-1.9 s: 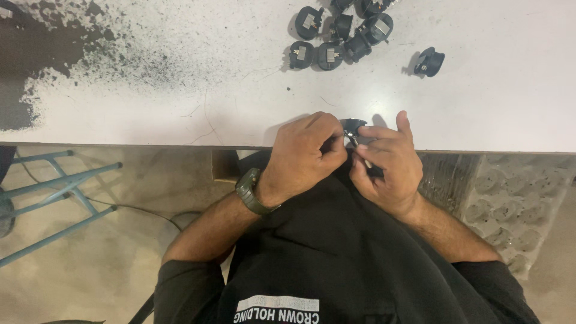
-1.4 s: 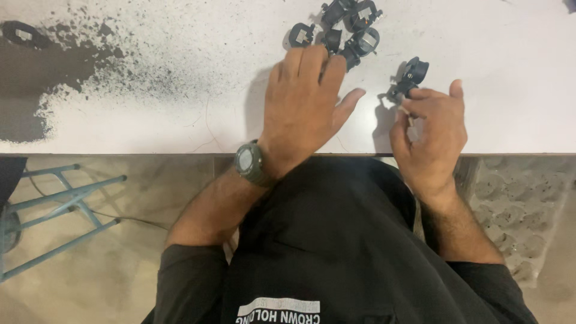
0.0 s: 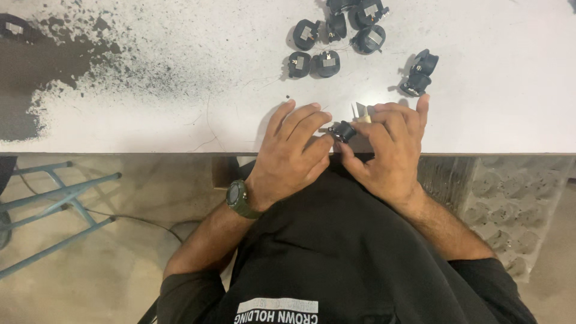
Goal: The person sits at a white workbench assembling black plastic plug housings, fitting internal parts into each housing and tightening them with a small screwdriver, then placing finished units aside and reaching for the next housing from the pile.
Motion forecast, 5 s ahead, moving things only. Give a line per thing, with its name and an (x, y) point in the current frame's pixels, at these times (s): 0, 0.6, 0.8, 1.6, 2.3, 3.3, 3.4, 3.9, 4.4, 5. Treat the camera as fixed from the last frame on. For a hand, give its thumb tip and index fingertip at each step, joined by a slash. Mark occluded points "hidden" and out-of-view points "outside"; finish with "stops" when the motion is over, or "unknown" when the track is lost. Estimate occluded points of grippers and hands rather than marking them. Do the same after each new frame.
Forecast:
small blade tool with taped handle: (363, 114) (356, 155) (354, 158) (352, 158) (347, 153) (359, 117) (359, 118) (357, 121) (354, 123) (354, 160)
left hand: (327, 149)/(328, 141) (331, 145)/(330, 136) (328, 146)/(330, 137) (328, 144)/(329, 138) (329, 143)/(331, 139) (320, 140)/(319, 137) (319, 140)/(317, 137) (320, 144)/(317, 143) (320, 142)/(316, 136) (329, 148)/(324, 143)
right hand: (346, 146)/(355, 125) (350, 152)/(357, 149) (348, 154)/(355, 153) (347, 152)/(352, 151) (346, 152)/(350, 154) (340, 146)/(351, 128) (339, 147)/(352, 129) (338, 150)/(351, 133) (338, 154)/(348, 135) (347, 158)/(354, 152)

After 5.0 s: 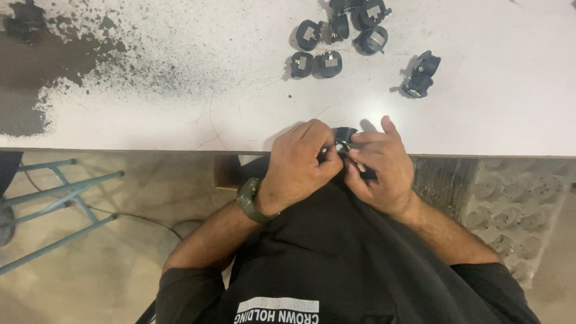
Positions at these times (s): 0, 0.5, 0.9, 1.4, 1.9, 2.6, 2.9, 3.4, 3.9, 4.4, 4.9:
small blade tool with taped handle: (356, 161) (360, 143) (411, 120) (369, 122) (362, 110) (374, 113) (361, 155) (360, 156) (360, 158) (354, 156) (359, 135)
black plastic housing: (344, 138) (349, 129) (419, 84) stops
black plastic housing: (328, 64) (328, 64) (328, 64) (327, 58) (346, 132) stops
black plastic housing: (301, 65) (301, 65) (301, 65) (282, 33) stops
left hand: (332, 149)/(326, 143) (335, 140)/(329, 135) (309, 118)/(303, 107) (344, 75)/(318, 51) (355, 144)/(336, 123) (332, 159)/(323, 143) (342, 145)/(337, 132) (339, 140)/(340, 137) (343, 143)/(340, 140) (335, 143)/(336, 139) (332, 141)/(332, 127)
right hand: (349, 159)/(356, 153) (362, 147)/(363, 142) (406, 118)/(413, 110) (376, 135)/(366, 130) (348, 146)/(352, 118) (356, 142)/(362, 126) (356, 154)/(367, 150) (356, 153)/(362, 150) (354, 152)/(361, 150) (352, 155)/(359, 157) (353, 150)/(353, 151)

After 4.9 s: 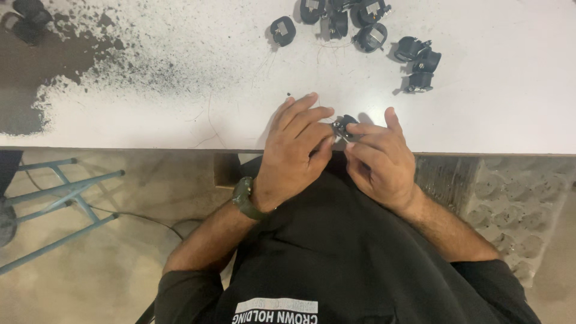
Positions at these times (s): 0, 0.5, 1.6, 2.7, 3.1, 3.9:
small blade tool with taped handle: (359, 133) (363, 111) (372, 118) (422, 87) (442, 75) (408, 75)
black plastic housing: (346, 127) (346, 128) (345, 133) (414, 71) (451, 53) (451, 53)
black plastic housing: (370, 37) (370, 37) (370, 37) (370, 37) (361, 52) (337, 91)
left hand: (332, 140)/(331, 125) (329, 140)/(328, 133) (331, 142)/(327, 136) (366, 81)/(351, 57) (367, 67)/(361, 48) (355, 97)/(333, 86)
right hand: (353, 148)/(353, 149) (345, 142)/(354, 122) (358, 144)/(362, 132) (413, 95)/(415, 92) (439, 96)/(429, 88) (402, 102)/(397, 90)

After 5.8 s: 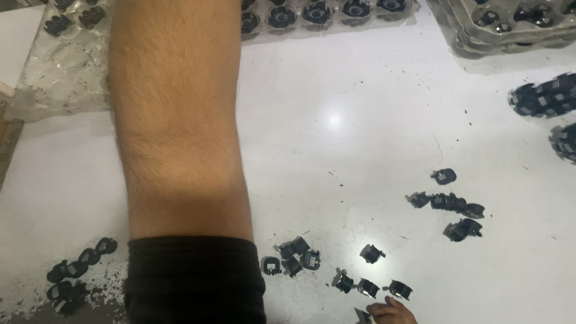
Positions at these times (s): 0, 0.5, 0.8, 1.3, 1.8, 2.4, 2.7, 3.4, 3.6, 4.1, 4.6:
small blade tool with taped handle: (364, 316) (376, 312) (379, 310) (378, 315) (370, 306) (372, 290) (353, 296) (320, 289) (333, 296) (341, 298) outside
black plastic housing: hidden outside outside outside outside outside outside (306, 315) (318, 322) (323, 315) (323, 317)
right hand: (355, 314)/(363, 315) (358, 316)/(367, 319) (368, 316)/(376, 322) outside (366, 320)/(369, 322) (377, 305)/(371, 299) (361, 312)/(353, 306) (316, 318)/(319, 300) (327, 323)/(331, 308) outside/(336, 315) outside

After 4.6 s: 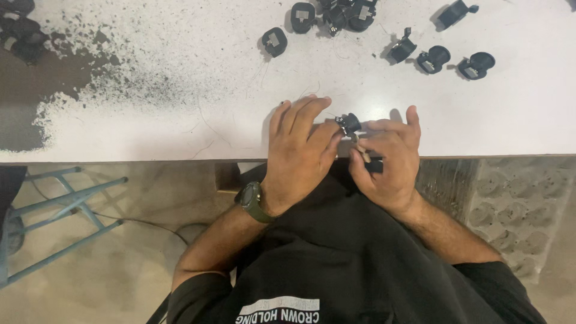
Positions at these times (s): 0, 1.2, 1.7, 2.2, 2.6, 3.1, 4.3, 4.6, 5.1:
small blade tool with taped handle: (361, 150) (362, 154) (356, 153) (368, 130) (379, 109) (367, 114) (370, 115) (357, 157) (356, 148)
left hand: (337, 139)/(334, 128) (343, 140)/(343, 135) (337, 137)/(336, 134) (334, 139)/(337, 131) (331, 135)/(326, 110) (330, 139)/(330, 129) (330, 140)/(323, 137) (335, 148)/(327, 144) (338, 149)/(330, 144)
right hand: (357, 149)/(363, 143) (354, 148)/(360, 144) (356, 152)/(360, 153) (356, 143)/(357, 145) (363, 144)/(366, 126) (346, 146)/(356, 125) (353, 147)/(360, 127) (357, 156)/(362, 151) (356, 153)/(358, 150)

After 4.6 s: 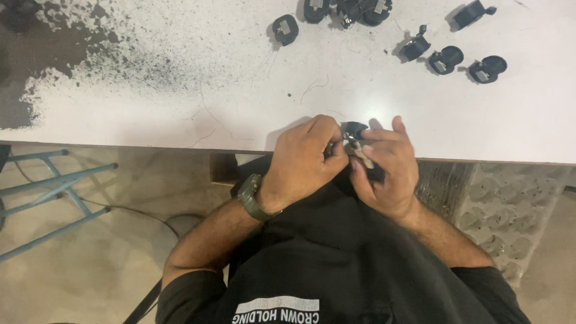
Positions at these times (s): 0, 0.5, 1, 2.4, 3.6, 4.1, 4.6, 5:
small blade tool with taped handle: (361, 155) (360, 146) (424, 113) (364, 154) (357, 151) (379, 111) (363, 121) (367, 120)
black plastic housing: (354, 132) (354, 132) (479, 34) stops
black plastic housing: (284, 30) (284, 30) (284, 26) (353, 131) (351, 130) (349, 126) (344, 137) (346, 136)
left hand: (340, 145)/(332, 140) (342, 146)/(335, 140) (294, 26)/(264, 7) (341, 145)/(342, 137) (340, 142)/(338, 139) (334, 135)/(336, 111) (334, 128)/(332, 122) (328, 142)/(326, 139)
right hand: (360, 154)/(367, 150) (358, 151)/(362, 148) (420, 112)/(420, 105) (360, 154)/(365, 148) (360, 148)/(359, 152) (361, 142)/(365, 127) (344, 150)/(354, 132) (344, 148)/(358, 131)

